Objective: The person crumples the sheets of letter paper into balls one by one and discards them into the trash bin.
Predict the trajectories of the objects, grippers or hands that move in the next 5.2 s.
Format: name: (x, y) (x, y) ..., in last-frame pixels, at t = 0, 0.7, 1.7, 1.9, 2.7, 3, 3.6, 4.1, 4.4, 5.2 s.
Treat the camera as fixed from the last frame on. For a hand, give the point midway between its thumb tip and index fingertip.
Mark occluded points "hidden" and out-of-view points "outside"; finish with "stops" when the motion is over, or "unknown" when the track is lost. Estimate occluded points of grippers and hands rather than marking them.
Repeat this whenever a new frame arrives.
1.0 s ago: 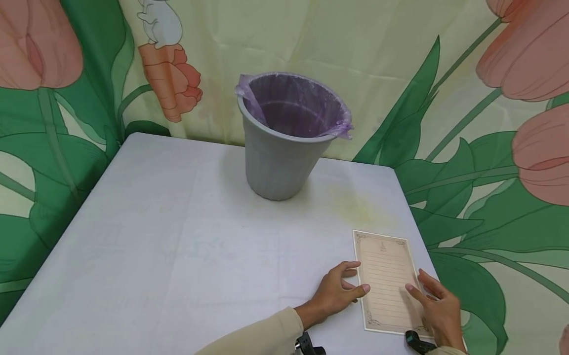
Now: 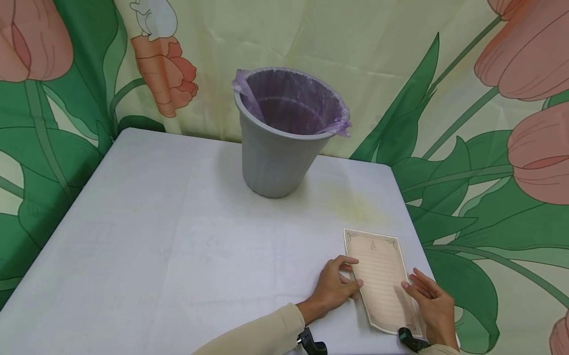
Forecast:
beige sheet of letter paper: (380, 281) (372, 280) (354, 268) (351, 268) (318, 263) (308, 259) (295, 255) (290, 252) (288, 247) (285, 251)
left hand: (365, 276) (360, 276) (342, 262) (337, 261) (302, 254) (289, 249) (275, 246) (277, 245) (278, 243) (285, 250)
right hand: (413, 277) (409, 276) (383, 263) (380, 262) (347, 258) (337, 253) (322, 251) (314, 248) (308, 251) (294, 255)

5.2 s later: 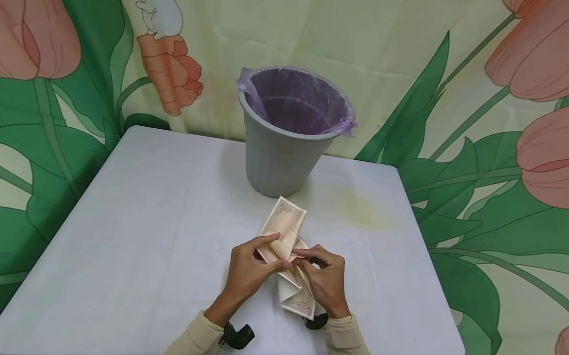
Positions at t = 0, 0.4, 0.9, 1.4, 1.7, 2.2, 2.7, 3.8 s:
beige sheet of letter paper: (288, 251) (288, 248) (282, 248) (282, 251) (279, 253) (277, 250) stops
left hand: (288, 251) (288, 249) (283, 249) (282, 245) (281, 246) (277, 247) (275, 249) (277, 243)
right hand: (297, 255) (293, 248) (286, 247) (284, 246) (285, 245) (282, 243) (279, 245) (284, 247)

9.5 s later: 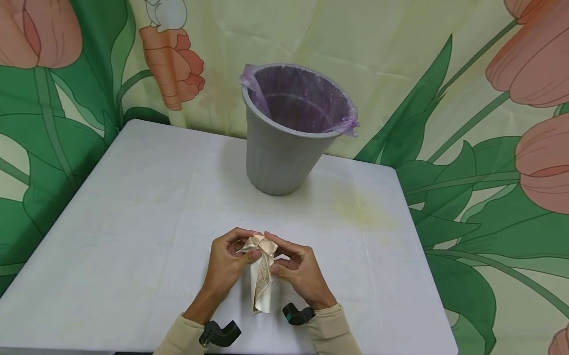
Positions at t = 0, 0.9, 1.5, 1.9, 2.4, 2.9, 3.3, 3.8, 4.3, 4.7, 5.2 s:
beige sheet of letter paper: (262, 264) (263, 259) (265, 247) stops
right hand: (268, 251) (267, 245) (271, 237) (269, 240) (271, 239) (271, 238) (272, 246) (272, 240) (272, 240) (264, 250) (270, 246)

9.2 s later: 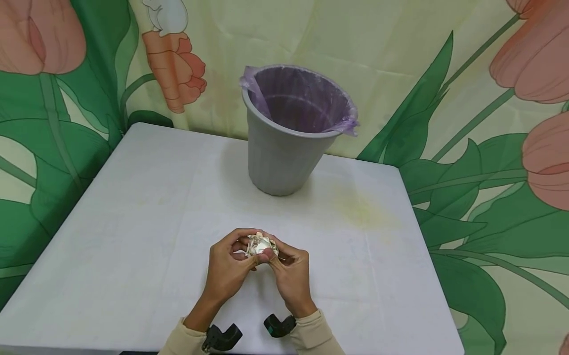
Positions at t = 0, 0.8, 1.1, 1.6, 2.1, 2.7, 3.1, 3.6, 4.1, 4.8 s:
beige sheet of letter paper: (260, 246) (262, 248) (261, 251) (265, 261) (262, 257) (272, 237) (280, 237) (277, 241) (278, 236) (283, 235)
left hand: (266, 245) (266, 247) (263, 247) (269, 255) (269, 251) (278, 234) (278, 240) (275, 245) (276, 237) (279, 235)
right hand: (266, 242) (265, 249) (262, 251) (269, 259) (264, 255) (279, 241) (285, 237) (280, 240) (278, 238) (281, 235)

